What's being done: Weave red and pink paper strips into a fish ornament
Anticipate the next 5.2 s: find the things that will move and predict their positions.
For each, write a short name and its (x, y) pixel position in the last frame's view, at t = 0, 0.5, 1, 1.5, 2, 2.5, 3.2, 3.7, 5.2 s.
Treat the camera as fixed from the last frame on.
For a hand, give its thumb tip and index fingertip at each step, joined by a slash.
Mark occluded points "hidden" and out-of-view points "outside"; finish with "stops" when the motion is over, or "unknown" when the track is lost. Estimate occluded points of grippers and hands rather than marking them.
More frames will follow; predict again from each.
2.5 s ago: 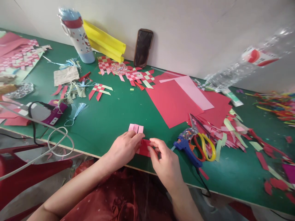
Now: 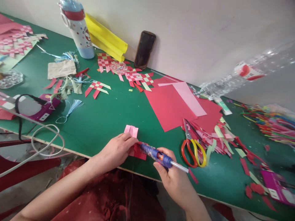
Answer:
blue hot glue gun: (156, 155) (157, 156) (156, 156) (162, 158) (156, 157) (158, 158) (196, 151) (197, 157) (197, 157)
left hand: (128, 146)/(137, 145) (128, 146)/(137, 145) (129, 145)/(137, 145) (131, 145)/(137, 144) (130, 146)/(137, 145) (130, 146)/(137, 144) (131, 147)/(137, 146) (132, 150)/(136, 145) (133, 151)/(134, 149)
right hand: (157, 160)/(157, 151) (158, 161)/(157, 153) (157, 161)/(157, 152) (162, 163)/(162, 152) (156, 161)/(156, 152) (161, 163)/(159, 153) (196, 157)/(207, 143) (139, 159)/(138, 147) (143, 164)/(140, 156)

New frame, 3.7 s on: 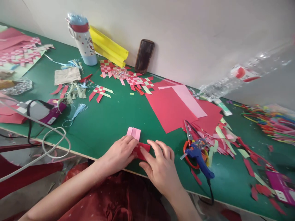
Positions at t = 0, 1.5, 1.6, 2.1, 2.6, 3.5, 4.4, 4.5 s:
left hand: (134, 151)/(138, 147) (136, 153)/(137, 150) (136, 153)/(137, 152) (125, 169)/(130, 163) (123, 160)/(127, 150) (134, 158)/(140, 148) (132, 151)/(137, 148) (132, 151)/(137, 147)
right hand: (141, 160)/(140, 149) (146, 165)/(142, 157) (146, 166)/(142, 157) (153, 155)/(150, 144) (144, 162)/(142, 149) (156, 154)/(157, 148) (150, 152)/(149, 155) (150, 153)/(148, 156)

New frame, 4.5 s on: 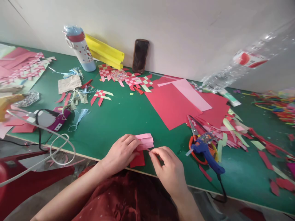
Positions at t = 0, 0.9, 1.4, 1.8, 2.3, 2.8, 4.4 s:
blue hot glue gun: (205, 152) (205, 149) (211, 150) (187, 158) (159, 157) (159, 157) (233, 156)
right hand: (153, 152)/(152, 154) (204, 157)/(210, 147) (211, 155)/(216, 143) (189, 165)/(184, 157) (163, 163)/(159, 154) (162, 162)/(161, 155) (213, 158)/(242, 146)

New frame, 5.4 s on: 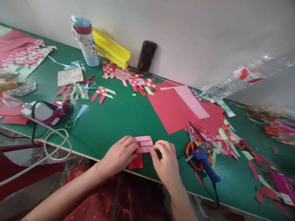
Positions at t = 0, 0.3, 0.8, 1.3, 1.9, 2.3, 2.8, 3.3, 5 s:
red and pink woven paper piece: (138, 150) (138, 150) (138, 149) (138, 150) (138, 150) (138, 149) (141, 155) stops
blue hot glue gun: (203, 159) (203, 159) (203, 159) (203, 159) (203, 159) (203, 159) (203, 159) (203, 159) (226, 166)
left hand: (137, 153)/(137, 152) (138, 154)/(139, 152) (138, 153)/(142, 151) (139, 154)/(141, 152) (133, 160)/(142, 150) (134, 167)/(141, 155) (138, 150)/(142, 149) (137, 148)/(143, 143) (136, 146)/(142, 146)
right hand: (153, 147)/(153, 150) (152, 147)/(153, 149) (152, 146)/(152, 147) (147, 159)/(143, 151) (149, 159)/(145, 150) (160, 151)/(158, 139) (153, 149)/(152, 143) (153, 148)/(152, 150) (212, 169)/(215, 158)

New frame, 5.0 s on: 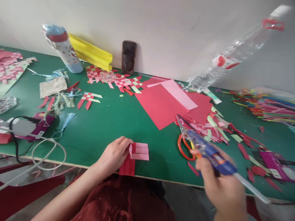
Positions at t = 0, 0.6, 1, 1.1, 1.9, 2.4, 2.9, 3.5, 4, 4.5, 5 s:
blue hot glue gun: (208, 152) (152, 154) (149, 153) (149, 153) (150, 152) (206, 144) (200, 150) stops
left hand: (126, 147)/(133, 145) (126, 146)/(133, 145) (125, 146)/(133, 145) (126, 146)/(133, 145) (127, 147)/(130, 145) (129, 148)/(133, 148) (125, 149)/(130, 146) (124, 149)/(131, 144) (126, 147)/(130, 139) (125, 147)/(130, 145) (125, 149)/(131, 146)
right hand: (198, 157)/(201, 145) (153, 157)/(152, 149) (150, 156)/(153, 150) (149, 156)/(153, 151) (151, 155)/(153, 147) (195, 146)/(211, 134) (175, 151)/(174, 137) (142, 153)/(139, 144) (143, 155)/(141, 142) (130, 173)/(129, 162) (143, 152)/(138, 143)

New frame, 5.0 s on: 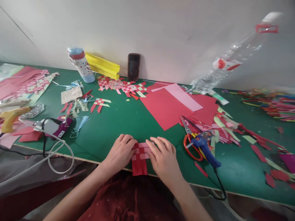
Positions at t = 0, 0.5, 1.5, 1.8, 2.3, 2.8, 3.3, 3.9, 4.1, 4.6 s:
red and pink woven paper piece: (141, 155) (142, 151) (142, 148) (141, 148) (140, 146) (140, 146) (141, 143) (135, 137) (135, 137) (112, 131)
left hand: (132, 148)/(137, 145) (136, 146)/(138, 134) (143, 146)/(142, 132) (140, 140)/(139, 143) (137, 135)/(135, 142) (142, 141)/(140, 139) (143, 141)/(139, 134) (137, 133)/(133, 131) (136, 132)/(132, 130) (114, 127)/(111, 124)
right hand: (149, 151)/(144, 143) (149, 142)/(147, 145) (148, 141)/(146, 145) (148, 140)/(146, 144) (153, 139)/(152, 145) (151, 139)/(151, 146) (150, 139)/(150, 142) (161, 137)/(160, 131) (148, 145)/(147, 134) (184, 147)/(180, 144)

